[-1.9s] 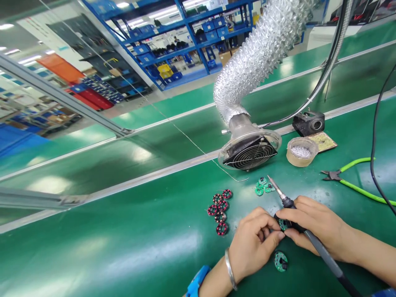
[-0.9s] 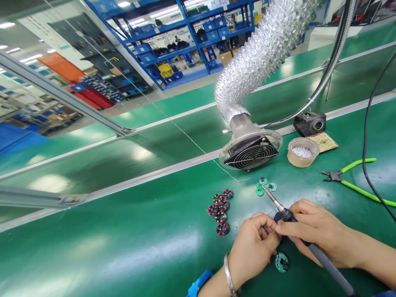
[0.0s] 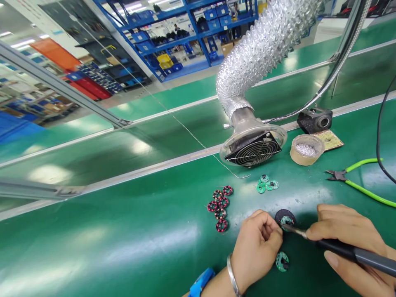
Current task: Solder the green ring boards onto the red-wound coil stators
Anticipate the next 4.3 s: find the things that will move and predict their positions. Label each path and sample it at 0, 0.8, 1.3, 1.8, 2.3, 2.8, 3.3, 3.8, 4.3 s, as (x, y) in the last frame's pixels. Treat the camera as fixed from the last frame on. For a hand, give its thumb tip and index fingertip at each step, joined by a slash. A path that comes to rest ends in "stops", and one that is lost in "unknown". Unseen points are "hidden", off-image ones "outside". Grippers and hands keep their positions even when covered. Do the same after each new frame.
soldering iron: (343, 249) (344, 248) (368, 191) (368, 199) (384, 179) (383, 181) (311, 236) (320, 227) (313, 230)
left hand: (275, 234)/(278, 239) (275, 234)/(279, 238) (275, 233)/(278, 237) (275, 231)/(279, 237) (275, 229)/(279, 236) (276, 229)/(279, 236) (278, 232)/(280, 236) (285, 227)/(289, 230) (279, 229)/(284, 222)
right hand: (327, 250)/(312, 248) (330, 249)/(312, 245) (339, 184)/(336, 165) (342, 183)/(329, 172) (355, 174)/(343, 161) (354, 177)/(346, 163) (295, 228)/(281, 226) (302, 227)/(291, 217) (296, 228)/(284, 218)

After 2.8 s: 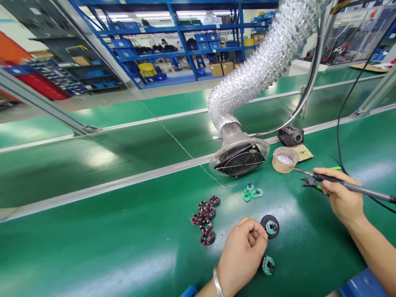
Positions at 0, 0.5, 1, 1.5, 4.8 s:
soldering iron: (340, 183) (291, 235) (298, 226) (293, 229) hidden
red-wound coil stator: (207, 238) (207, 238) (207, 238) (207, 238) (223, 243)
left hand: (262, 235)/(265, 242) (264, 237)/(265, 241) (270, 231)/(273, 234) (265, 234)/(269, 227) (224, 265)/(220, 247)
right hand: (321, 181)/(315, 170) (279, 231)/(266, 229) (284, 229)/(275, 219) (279, 231)/(268, 221) unknown

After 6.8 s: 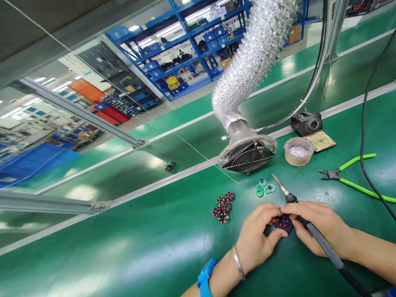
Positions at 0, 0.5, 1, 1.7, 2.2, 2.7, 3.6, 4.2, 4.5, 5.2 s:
soldering iron: (309, 227) (305, 235) (306, 219) (301, 224) (305, 219) (308, 217) (309, 216) (303, 227) stops
green ring board: (259, 191) (259, 191) (259, 191) (259, 191) (259, 191) (260, 191) (288, 214) (283, 225) stops
left hand: (288, 230)/(285, 218) (267, 230)/(273, 233) (270, 229)/(275, 232) (280, 237)/(286, 229) (260, 202)/(262, 195) (257, 192)/(259, 192) (268, 224)/(274, 213) (268, 237)/(276, 236) (275, 228)/(278, 230) (276, 225)/(276, 228)
right hand: (297, 219)/(283, 214) (293, 228)/(281, 227) (296, 224)/(282, 213) (288, 227)/(279, 217) (297, 230)/(281, 213) (297, 222)/(283, 207) (289, 219)/(281, 205) (285, 234)/(275, 220) (289, 232)/(275, 220) (288, 223)/(273, 219)

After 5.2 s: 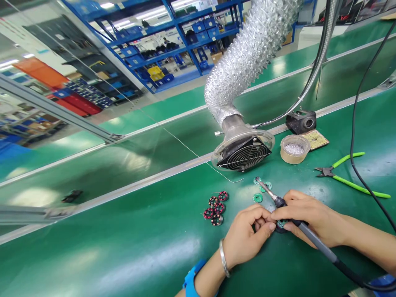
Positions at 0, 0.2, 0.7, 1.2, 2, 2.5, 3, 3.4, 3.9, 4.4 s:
soldering iron: (301, 225) (305, 229) (309, 230) (335, 251) (331, 249) (304, 233) (304, 237) (306, 238) (331, 243) (329, 241)
black round holder: (281, 227) (279, 225) (280, 220) stops
left hand: (274, 224)/(273, 228) (275, 224)/(274, 228) (271, 227)/(274, 232) (271, 228)/(275, 233) (271, 228)/(276, 233) (271, 229)/(275, 234) (275, 229)/(273, 237) (273, 231)/(273, 235) stops
right hand: (287, 222)/(271, 219) (290, 225)/(276, 223) (297, 227)/(279, 222) (316, 246)/(301, 243) (316, 245)/(305, 243) (290, 220)/(274, 218) (291, 229)/(272, 224) (294, 230)/(274, 224) (320, 248)/(303, 242) (321, 245)/(304, 238)

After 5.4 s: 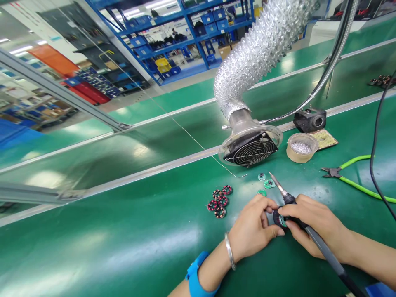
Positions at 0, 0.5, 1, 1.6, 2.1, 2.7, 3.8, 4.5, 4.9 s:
soldering iron: (307, 228) (309, 236) (308, 243) (335, 242) (333, 242) (334, 242) (333, 240) (333, 241) (338, 240)
left hand: (285, 234)/(279, 217) (285, 227)/(280, 233) (278, 228)/(278, 234) stops
right hand: (292, 220)/(279, 217) (297, 226)/(279, 226) (294, 234)/(278, 230) (325, 247)/(307, 237) (323, 246)/(306, 240) (323, 247)/(305, 240) (322, 244)/(306, 238) (322, 245)/(305, 237) (328, 245)/(311, 237)

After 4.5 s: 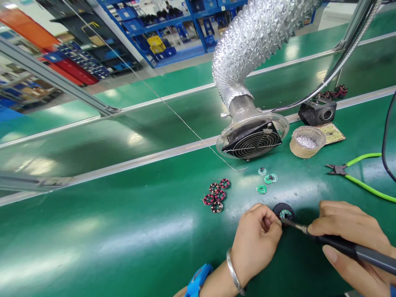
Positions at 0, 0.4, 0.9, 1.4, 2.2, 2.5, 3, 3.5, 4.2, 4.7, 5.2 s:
soldering iron: (342, 246) (348, 245) (337, 230) (318, 229) (312, 228) (316, 223) (315, 223) (314, 223) (318, 222) (312, 237) (324, 229)
black round holder: (283, 214) (283, 214) (284, 215) (282, 213) (281, 210) (285, 215) (285, 215) (285, 215) (290, 218) (284, 214) (288, 218)
green ring board: (285, 216) (286, 216) (286, 217) (290, 219) (286, 221) (287, 216) (285, 255) stops
red-wound coil stator: (225, 183) (225, 183) (225, 183) (225, 183) (225, 183) (225, 183) (225, 183) (233, 189) (286, 215) (285, 211) (288, 217)
left hand: (275, 225)/(278, 232) (275, 223)/(278, 230) (278, 222)/(278, 230) (279, 225)/(280, 218) (279, 228)/(287, 222) (290, 226)/(290, 226) (285, 267)/(285, 248) (235, 193)/(236, 183) (285, 229)/(283, 213) (278, 221)/(286, 224) (259, 191)/(263, 189)
right hand: (328, 248)/(311, 240) (335, 249)/(318, 241) (315, 221)/(300, 205) (298, 224)/(288, 218) (293, 222)/(284, 216) (303, 218)/(288, 212) (301, 216)/(288, 212) (299, 215)/(287, 211) (304, 213)/(293, 208) (296, 228)/(287, 231) (300, 216)/(298, 220)

